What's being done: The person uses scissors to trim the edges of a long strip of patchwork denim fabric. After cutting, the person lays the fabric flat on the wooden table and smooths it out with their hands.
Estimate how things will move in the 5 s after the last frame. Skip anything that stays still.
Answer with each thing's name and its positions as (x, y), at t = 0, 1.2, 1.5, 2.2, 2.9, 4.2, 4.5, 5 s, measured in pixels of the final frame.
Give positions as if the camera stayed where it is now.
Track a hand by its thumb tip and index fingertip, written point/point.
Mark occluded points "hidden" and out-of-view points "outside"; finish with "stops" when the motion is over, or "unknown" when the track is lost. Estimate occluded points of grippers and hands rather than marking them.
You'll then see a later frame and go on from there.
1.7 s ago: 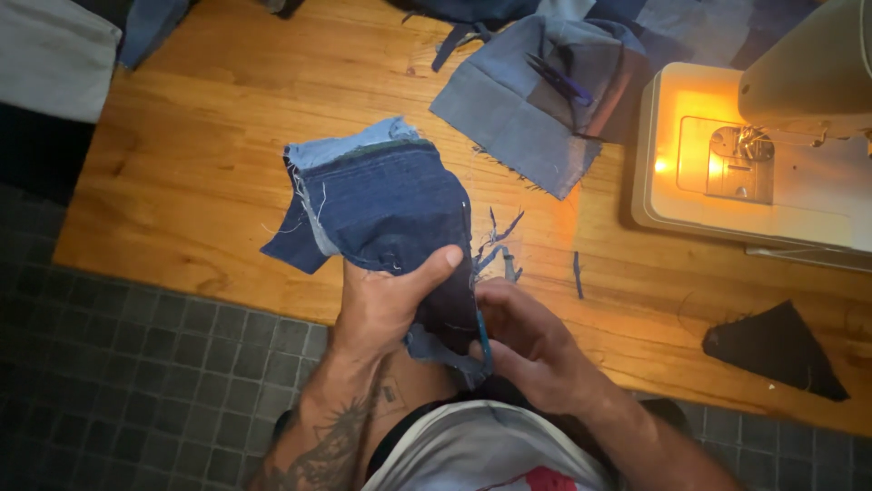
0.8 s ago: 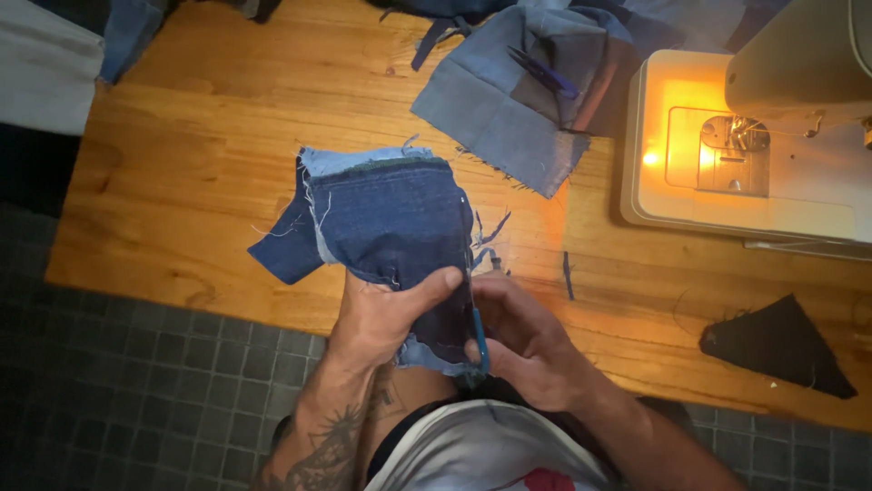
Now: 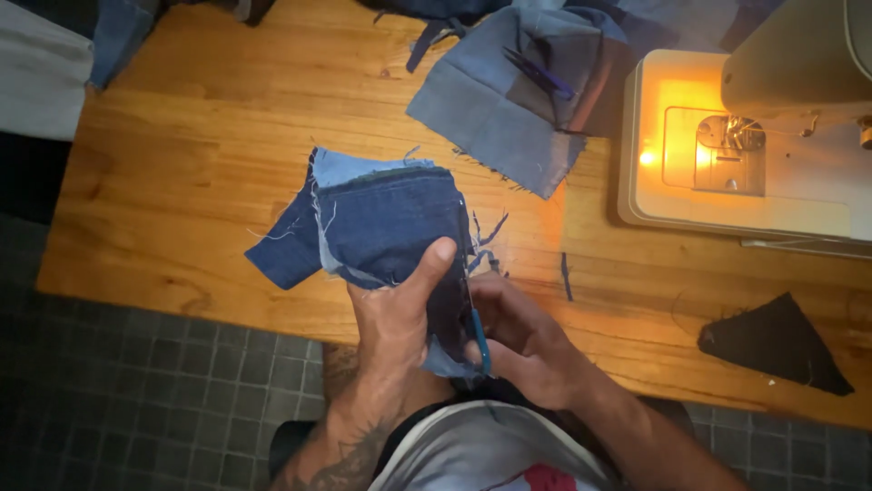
long patchwork denim strip: (388, 235) (399, 236) (404, 235) (421, 226) (416, 221) (390, 235) (385, 230) (392, 235)
blue-handled scissors: (471, 300) (493, 284) (505, 278) (521, 278) (527, 280) (473, 309) (469, 305) (476, 303)
left hand: (443, 244)/(403, 215) (472, 254)/(409, 207) (480, 255)/(391, 209) (462, 251)/(364, 213) (448, 243)/(369, 206) (449, 244)/(400, 211) (438, 235)/(397, 209) (468, 259)/(398, 215)
right hand: (469, 347)/(452, 306) (495, 340)/(471, 298) (504, 345)/(487, 289) (518, 352)/(504, 286) (508, 357)/(508, 279) (467, 360)/(457, 307) (467, 366)/(451, 319) (465, 348)/(456, 295)

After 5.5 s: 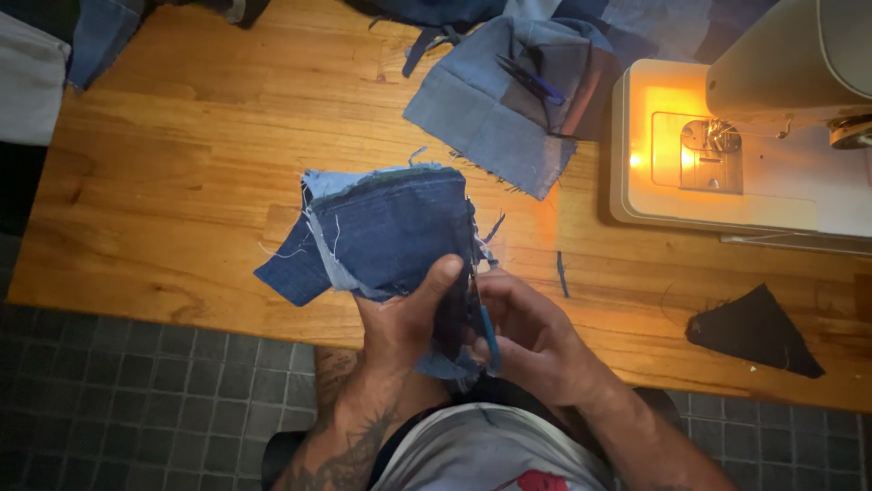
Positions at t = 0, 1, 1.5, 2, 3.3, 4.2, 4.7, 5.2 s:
long patchwork denim strip: (388, 239) (384, 228) (384, 224) (387, 222) (336, 224) (309, 269) (263, 207) (295, 233)
blue-handled scissors: (480, 297) (471, 294) (465, 267) (463, 251) hidden hidden hidden hidden
left hand: (449, 259)/(418, 229) (415, 244)/(371, 205) (420, 240)/(368, 204) (429, 235)/(380, 199) (257, 167)/(336, 161) (339, 197)/(289, 138) (119, 123)/(153, 109) (201, 112)/(138, 142)
right hand: (475, 345)/(461, 296) (471, 338)/(450, 284) (459, 321)/(449, 272) (455, 302)/(447, 251) (436, 205)/(394, 192) (257, 188)/(319, 182) (390, 121)/(394, 137) (307, 109)/(330, 78)

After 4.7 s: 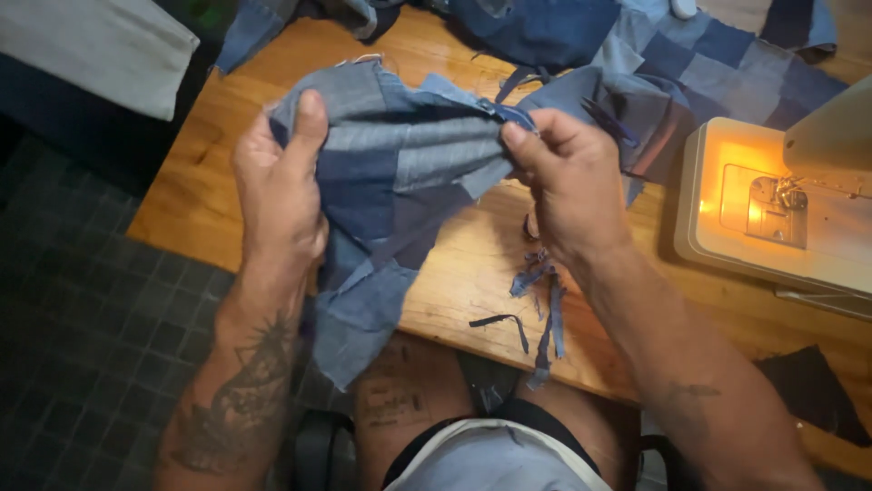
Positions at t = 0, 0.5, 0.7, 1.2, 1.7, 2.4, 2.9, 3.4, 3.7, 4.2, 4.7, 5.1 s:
long patchwork denim strip: (388, 184) (401, 213) (359, 108) (401, 190) (392, 201) (391, 194) (389, 197) (402, 208) (419, 193) (453, 213) (477, 220) (467, 217)
left hand: (310, 97)/(324, 93) (354, 102)/(305, 117) outside (320, 197)/(359, 203) (415, 262)/(359, 165) (384, 221)/(380, 170) (392, 156)/(389, 160) (471, 165)/(473, 169) (368, 146)/(341, 234) (462, 230)/(473, 237) (517, 275)/(512, 229) (490, 234)/(479, 204)
right hand: (504, 132)/(506, 145) (438, 112)/(459, 92) outside (484, 201)/(484, 212) (427, 253)/(425, 175) (416, 222)/(419, 215) (422, 184)/(416, 187) (454, 201)/(460, 206) (486, 205)/(490, 205) (494, 240)/(494, 244) (531, 247)/(533, 255) (609, 272)/(613, 259)

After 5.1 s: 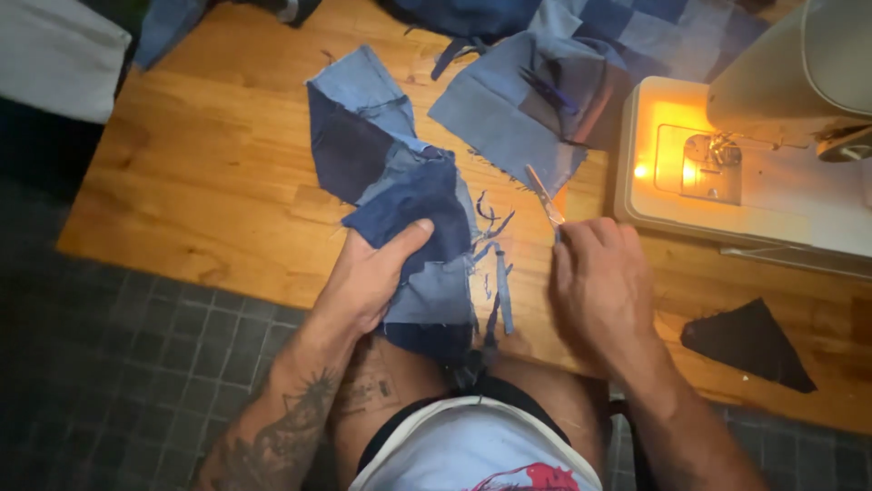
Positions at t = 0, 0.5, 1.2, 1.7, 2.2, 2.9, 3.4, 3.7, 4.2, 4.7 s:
long patchwork denim strip: (405, 202) (417, 213) (405, 213) (402, 206) (400, 207) (409, 216) stops
blue-handled scissors: (556, 220) (564, 244) (511, 316) (502, 298) (499, 307) (500, 312) (498, 320) (493, 321) stops
left hand: (427, 218)/(418, 188) (464, 241)/(437, 208) (472, 257)/(441, 205) (484, 260)/(452, 205) (479, 259)/(443, 202) (485, 282)/(453, 222) (481, 289)/(450, 229) (471, 268)/(444, 221) (469, 267)/(443, 226) (468, 273)/(444, 228)
right hand: (557, 246)/(560, 233) (579, 282)/(576, 253) (522, 379)/(512, 318) (508, 359)/(503, 299) (508, 363)/(500, 312) (504, 365)/(494, 312) (497, 368)/(485, 318) (494, 366)/(485, 319) stops

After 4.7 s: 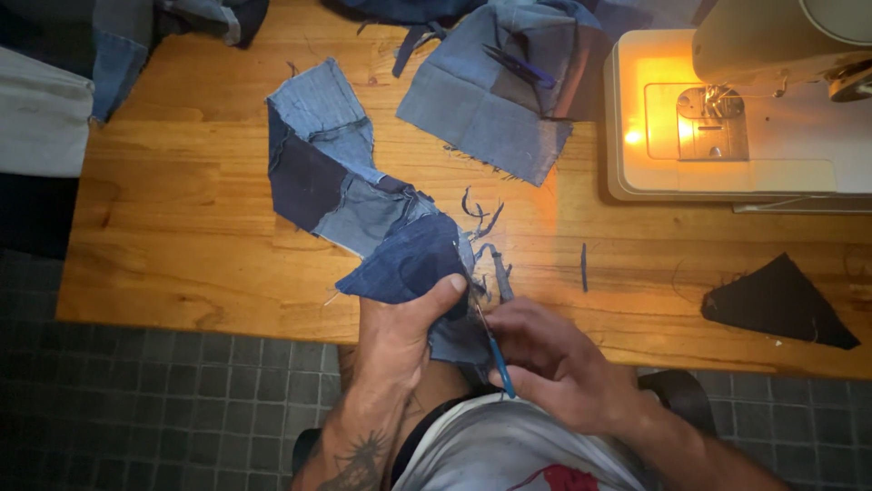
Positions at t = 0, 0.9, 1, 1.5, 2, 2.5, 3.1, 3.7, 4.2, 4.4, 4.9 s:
blue-handled scissors: (489, 331) (478, 330) (479, 329) (481, 328) (481, 326) (478, 312) (476, 318) (477, 316) (473, 303) stops
left hand: (460, 279)/(429, 234) (445, 260)/(428, 231) (442, 263)/(422, 233) (456, 272)/(433, 237) (457, 274)/(438, 240) (452, 271)/(434, 240) (457, 272)/(435, 247) (457, 270)/(436, 254) (453, 267)/(428, 248) (454, 261)/(429, 250) (458, 268)/(438, 254)
right hand: (496, 375)/(479, 329) (483, 374)/(466, 329) (482, 373)/(467, 330) (482, 369)/(466, 328) (479, 366)/(466, 324) (487, 369)/(472, 325) (476, 362)/(460, 319) (475, 357)/(459, 317) (480, 350)/(464, 309) (479, 350)/(466, 309) (474, 345)/(461, 309)

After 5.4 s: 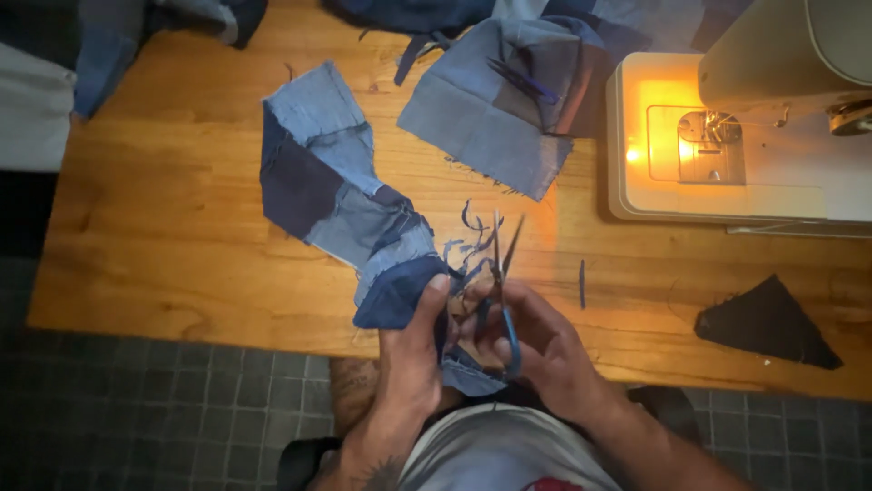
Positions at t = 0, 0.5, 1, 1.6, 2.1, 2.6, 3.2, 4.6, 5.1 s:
long patchwork denim strip: (372, 239) (356, 265) (353, 290) (352, 288) (360, 309) (370, 301) (388, 296) (388, 269) (386, 276)
blue-handled scissors: (499, 293) (480, 273) (442, 309) (462, 297) (463, 320) (489, 342) (488, 353) (498, 325) (486, 338)
left hand: (443, 281)/(438, 272) (420, 328)/(451, 299) (448, 429)/(436, 356) (360, 360)/(374, 326) (391, 348)/(389, 310) (434, 334)/(443, 292) (453, 322)/(455, 277) (466, 304)/(430, 258) (450, 306)/(436, 273)
right hand: (497, 343)/(476, 291) (468, 322)/(460, 281) (439, 355)/(438, 304) (451, 340)/(458, 290) (452, 371)/(456, 308) (486, 386)/(484, 326) (511, 412)/(490, 351) (519, 377)/(502, 320) (507, 385)/(483, 331)

